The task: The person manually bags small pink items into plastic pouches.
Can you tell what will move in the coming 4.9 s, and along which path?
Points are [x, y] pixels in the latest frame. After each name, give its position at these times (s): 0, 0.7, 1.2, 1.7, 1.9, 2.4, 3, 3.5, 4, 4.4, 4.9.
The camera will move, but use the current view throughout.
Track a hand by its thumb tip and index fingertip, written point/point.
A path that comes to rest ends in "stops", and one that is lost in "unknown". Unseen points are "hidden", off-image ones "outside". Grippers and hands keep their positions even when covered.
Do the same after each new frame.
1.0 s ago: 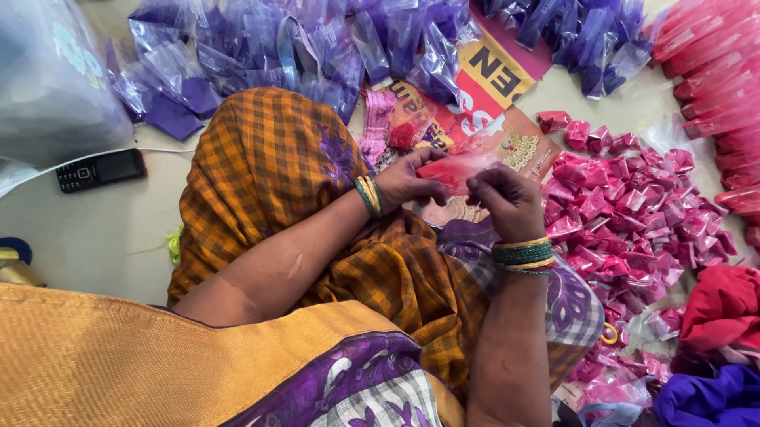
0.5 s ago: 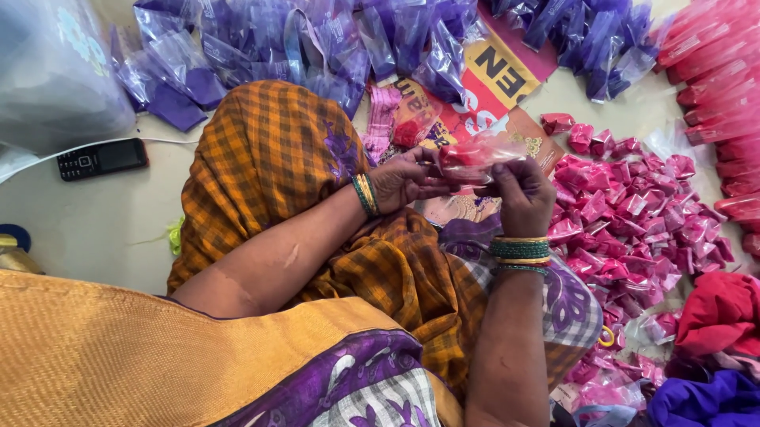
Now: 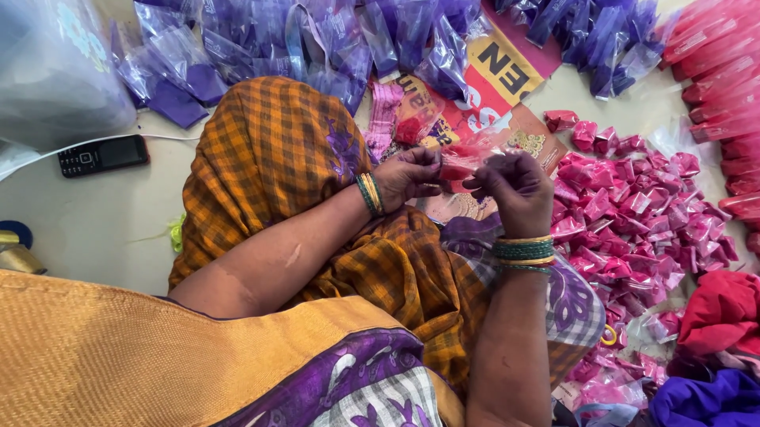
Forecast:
clear plastic pouch with pinkish-red contents: [470, 161] [458, 176] [465, 174] [464, 186] [461, 183] [462, 178] [465, 179] [470, 178] [471, 174] [470, 180] [469, 181]
left hand: [436, 166]/[441, 160] [426, 171]/[433, 177] [435, 169]/[440, 166] [449, 220]/[465, 176] [453, 211]/[463, 180] [450, 176]/[457, 185] [454, 202]/[463, 155] [460, 196]/[459, 170] [459, 189]/[459, 178] [455, 196]/[451, 187] [452, 191]/[455, 182]
right hand: [491, 166]/[493, 165] [469, 180]/[476, 176] [481, 168]/[480, 168] [503, 159]/[493, 160] [507, 181]/[494, 175] [482, 203]/[478, 195] [494, 186]/[483, 180] [497, 176]/[487, 177] [499, 172]/[484, 177] [490, 175]/[478, 175] [490, 173]/[487, 175]

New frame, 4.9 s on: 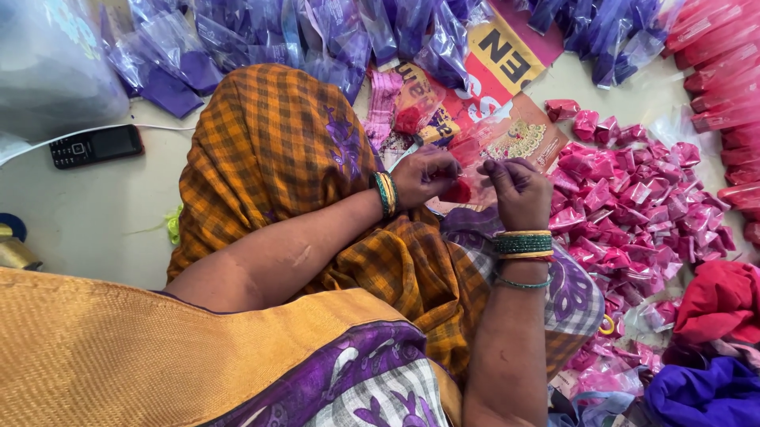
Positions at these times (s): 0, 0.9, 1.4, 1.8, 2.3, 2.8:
clear plastic pouch with pinkish-red contents: [467, 172] [462, 164] [459, 162] [460, 160] stops
right hand: [489, 163]/[485, 166] [471, 179]/[475, 176] [455, 192]/[456, 181] [479, 177]/[494, 163] [456, 181]/[465, 174] [453, 179]/[460, 175]

